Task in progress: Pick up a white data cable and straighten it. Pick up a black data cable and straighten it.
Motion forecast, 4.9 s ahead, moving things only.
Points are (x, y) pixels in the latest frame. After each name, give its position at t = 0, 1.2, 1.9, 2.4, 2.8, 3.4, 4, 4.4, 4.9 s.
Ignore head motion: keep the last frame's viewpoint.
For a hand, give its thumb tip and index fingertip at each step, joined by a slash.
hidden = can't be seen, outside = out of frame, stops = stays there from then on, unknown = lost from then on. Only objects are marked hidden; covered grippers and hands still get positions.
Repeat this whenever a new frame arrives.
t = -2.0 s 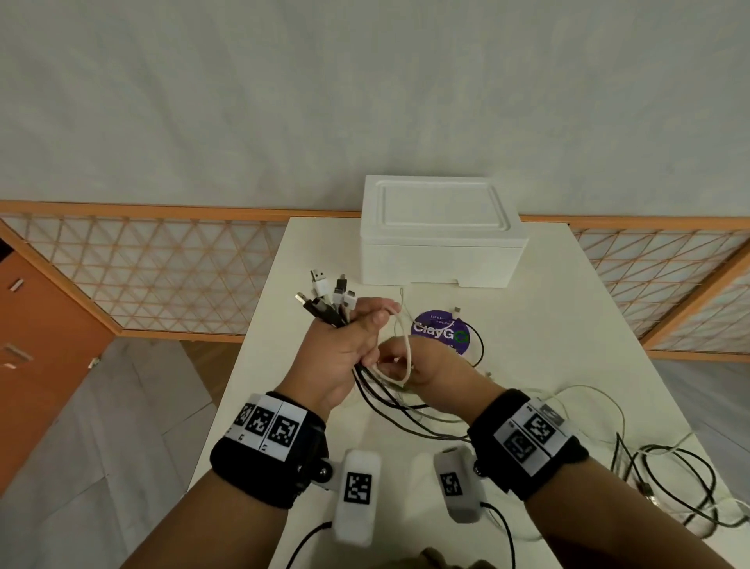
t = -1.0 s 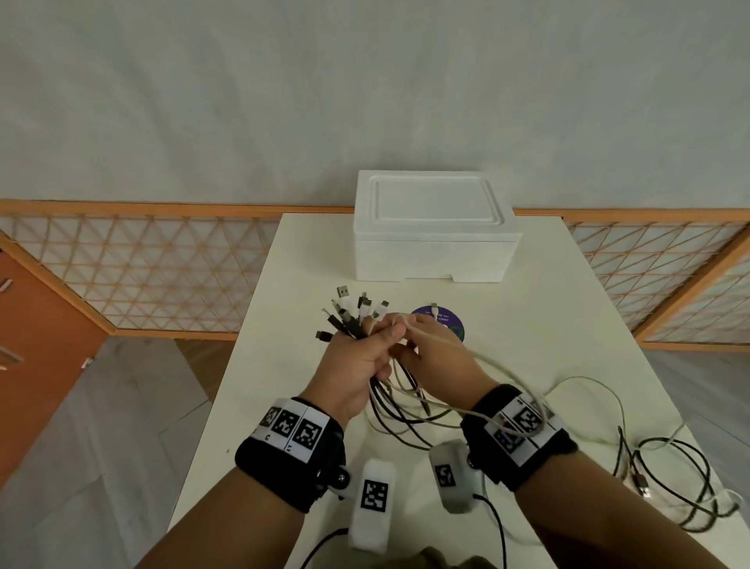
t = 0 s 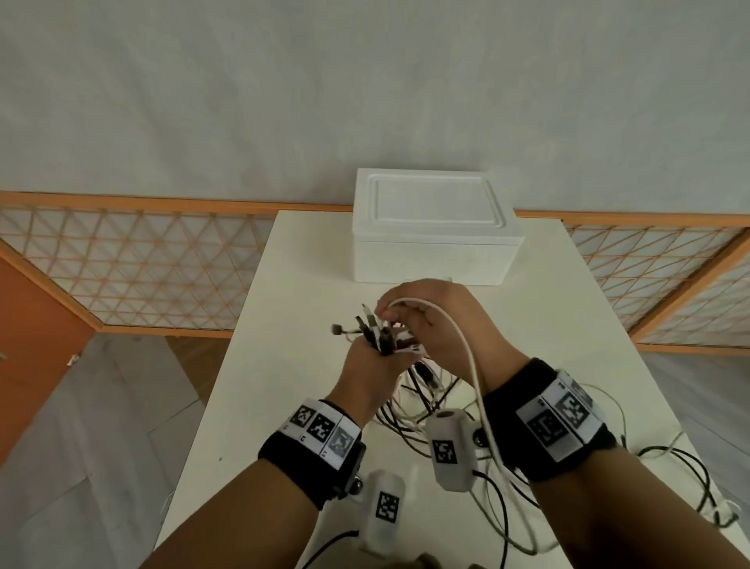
bundle of black and white cables: (387, 411) (366, 415) (322, 484) (317, 472) (336, 433) (336, 402) (331, 397) (359, 428) (357, 465)
white data cable: hidden (460, 397) (460, 397) (459, 367) (458, 363) (369, 401) (451, 368) (366, 353) hidden
left hand: (415, 351)/(413, 347) (325, 320)/(330, 371) (297, 430)/(283, 440) (299, 388)/(296, 424) (328, 363)/(312, 385) (308, 330)/(328, 359) (305, 339)/(311, 337) (379, 365)/(381, 365) (369, 403)/(377, 434)
right hand: (392, 308)/(374, 311) (397, 431)/(385, 409) (453, 490)/(456, 440) (463, 384)/(468, 387) (475, 326)/(463, 326) (397, 388)/(401, 397) (469, 349)/(478, 332) (358, 336)/(361, 281) (288, 397)/(284, 330)

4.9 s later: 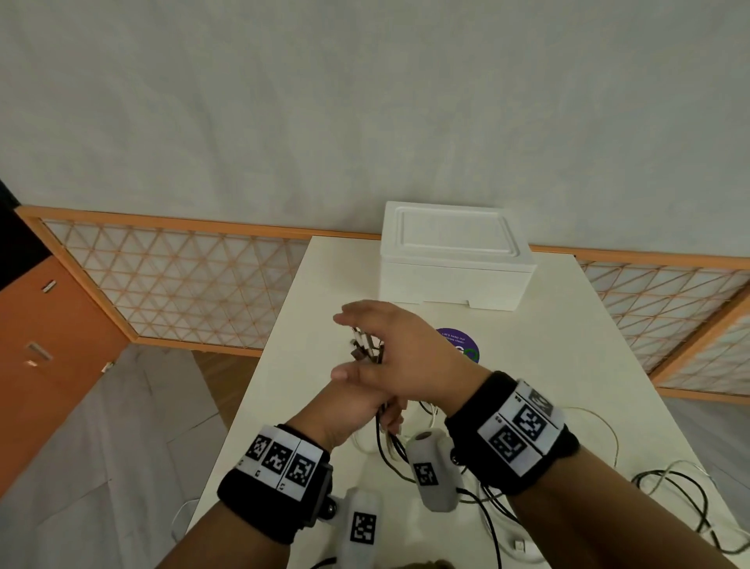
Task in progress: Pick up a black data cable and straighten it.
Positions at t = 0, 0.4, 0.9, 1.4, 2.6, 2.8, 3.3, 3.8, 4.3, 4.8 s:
bundle of black and white cables: (387, 428) (393, 425) (343, 421) (336, 476) (349, 449) (363, 437) (382, 413) (370, 401) (359, 397) (388, 396)
black data cable: (400, 356) (400, 356) (400, 356) (400, 356) (417, 295) (432, 308) (396, 340) (426, 396) (450, 407) (525, 386)
left hand: (398, 381)/(404, 405) (398, 368)/(408, 379) (280, 344)/(285, 371) (307, 420)/(293, 430) (343, 383)/(330, 395) (361, 365)/(350, 378) (376, 337)/(393, 342) (362, 330)/(373, 327) (351, 325)/(360, 322) (377, 320)/(378, 344)
right hand: (334, 366)/(332, 315) (337, 361)/(346, 322) (411, 458)/(416, 457) (434, 442)/(436, 444) (447, 331)/(439, 321) (455, 307)/(444, 286) (403, 380)/(389, 362) (472, 424)/(476, 427) (537, 455)/(538, 457) (391, 376)/(392, 351)

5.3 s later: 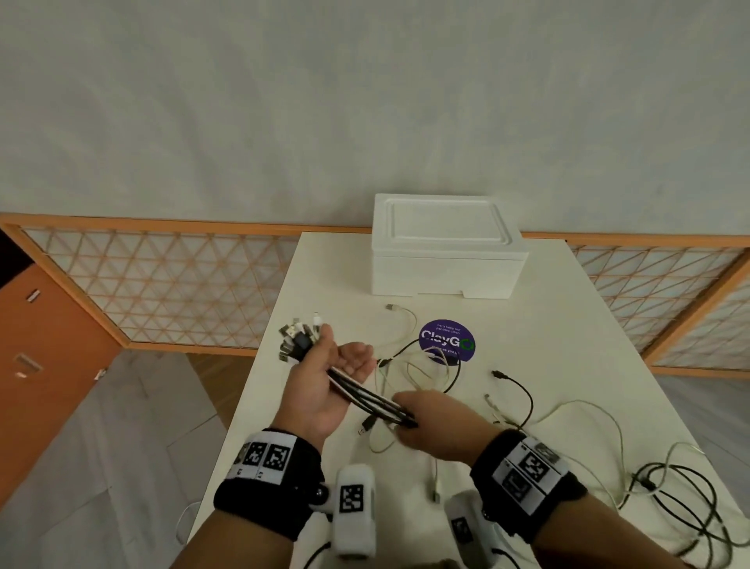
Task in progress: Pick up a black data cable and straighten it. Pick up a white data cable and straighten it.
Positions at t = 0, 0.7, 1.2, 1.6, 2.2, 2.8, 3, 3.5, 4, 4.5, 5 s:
bundle of black and white cables: (366, 399) (363, 473) (401, 472) (400, 453) (395, 457) (366, 487) (364, 473) (382, 418) (412, 391) (360, 405) (382, 424)
black data cable: (457, 371) (457, 371) (457, 371) (457, 371) (457, 371) (457, 371) (455, 379) (414, 327) (416, 387) (424, 358) (431, 384)
left hand: (329, 324)/(345, 346) (340, 419)/(330, 433) (399, 418)/(425, 423) (379, 383)/(395, 423) (356, 385)/(379, 417) (329, 425)/(330, 444) (340, 418)/(331, 433) (357, 362)/(356, 375) (397, 335)/(401, 343) (312, 349)/(313, 365) (347, 350)/(347, 378)
right hand: (395, 427)/(394, 420) (491, 502)/(492, 429) (344, 420)/(336, 398) (396, 488)/(378, 408) (397, 492)/(390, 479) (445, 423)/(449, 409) (401, 406)/(392, 404) (420, 329)/(420, 332) (413, 371)/(410, 370) (496, 331)/(488, 332) (455, 406)/(451, 361)

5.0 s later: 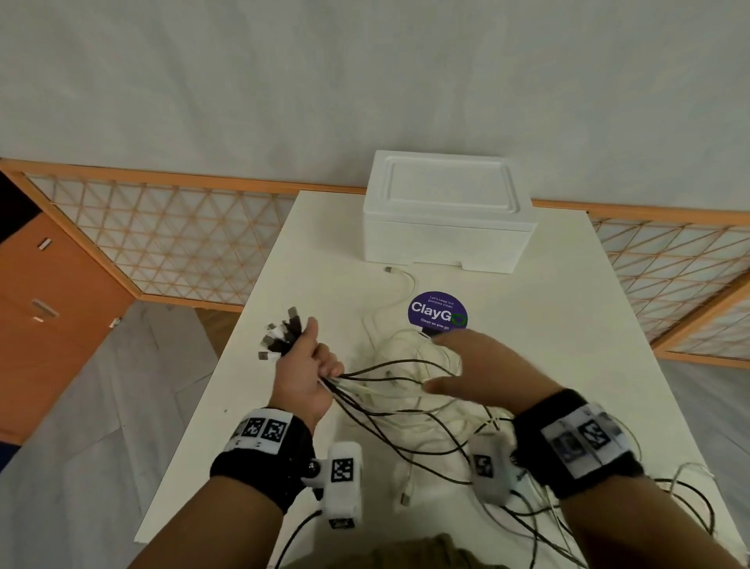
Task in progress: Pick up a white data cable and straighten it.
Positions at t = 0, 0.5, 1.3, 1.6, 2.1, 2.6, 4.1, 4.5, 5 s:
bundle of black and white cables: (346, 399) (359, 377) (351, 436) (384, 398) (386, 393) (304, 436) (373, 410) (379, 398) (380, 400)
white data cable: (422, 405) (422, 405) (412, 377) (380, 346) (372, 359) (451, 324) (437, 276) (421, 294) (386, 291)
left hand: (317, 320)/(312, 350) (276, 307)/(280, 344) (329, 362)/(326, 372) (381, 338)/(382, 339) (356, 319)/(375, 339) (256, 358)/(247, 388) (393, 340)/(376, 350) (393, 324)/(356, 334) (394, 324)/(387, 334)
right hand: (424, 387)/(429, 338) (433, 400)/(452, 398) (419, 379)/(419, 382) (380, 351)/(386, 356) (369, 366)/(388, 367) (452, 325)/(459, 329) (448, 274)/(466, 287) (416, 313)/(441, 259) (423, 319)/(410, 315)

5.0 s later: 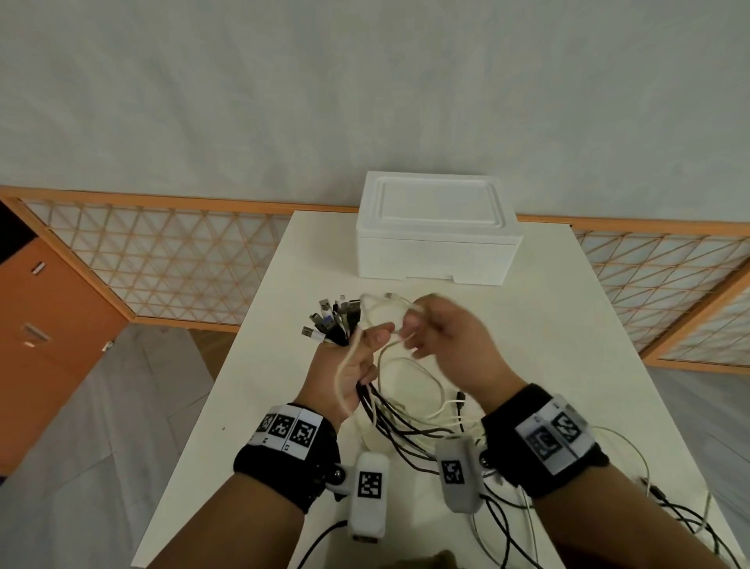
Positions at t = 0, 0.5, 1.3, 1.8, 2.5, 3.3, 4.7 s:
bundle of black and white cables: (377, 408) (360, 425) (371, 429) (320, 467) (333, 436) (357, 425) (363, 414)
white data cable: (381, 303) (434, 440) hidden hidden hidden hidden hidden
white data cable: (410, 361) (410, 361) (410, 361) (410, 361) (389, 358) (372, 364) (396, 378)
left hand: (389, 334)/(382, 344) (336, 339)/(338, 363) (250, 369)/(257, 402) (294, 398)/(297, 405) (323, 390)/(316, 387) (356, 359)/(362, 364) (365, 376)/(377, 360)
right hand: (416, 329)/(404, 325) (489, 400)/(476, 336) (486, 428)/(491, 433) (444, 451)/(448, 406) (432, 430)/(426, 413) (374, 385)/(374, 395) (412, 375)/(408, 383)

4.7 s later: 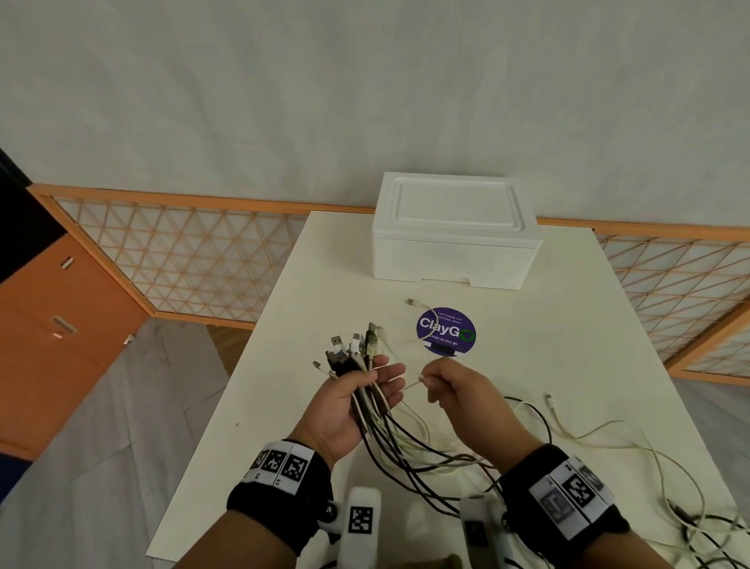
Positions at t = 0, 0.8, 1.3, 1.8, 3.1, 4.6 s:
bundle of black and white cables: (375, 417) (392, 424) (392, 414) (397, 419) (391, 423) (434, 320)
white data cable: (412, 384) (437, 328) (438, 315) (440, 316) (439, 319) hidden
left hand: (378, 378)/(390, 362) (404, 364)/(412, 355) (395, 372)/(414, 353) (404, 370)/(406, 364) (402, 381)/(399, 374) (442, 237)/(447, 282)
right hand: (425, 379)/(422, 387) (390, 400)/(393, 382) (412, 366)/(405, 377) (416, 359)/(408, 368) (421, 373)/(417, 361) (401, 353)/(408, 319)

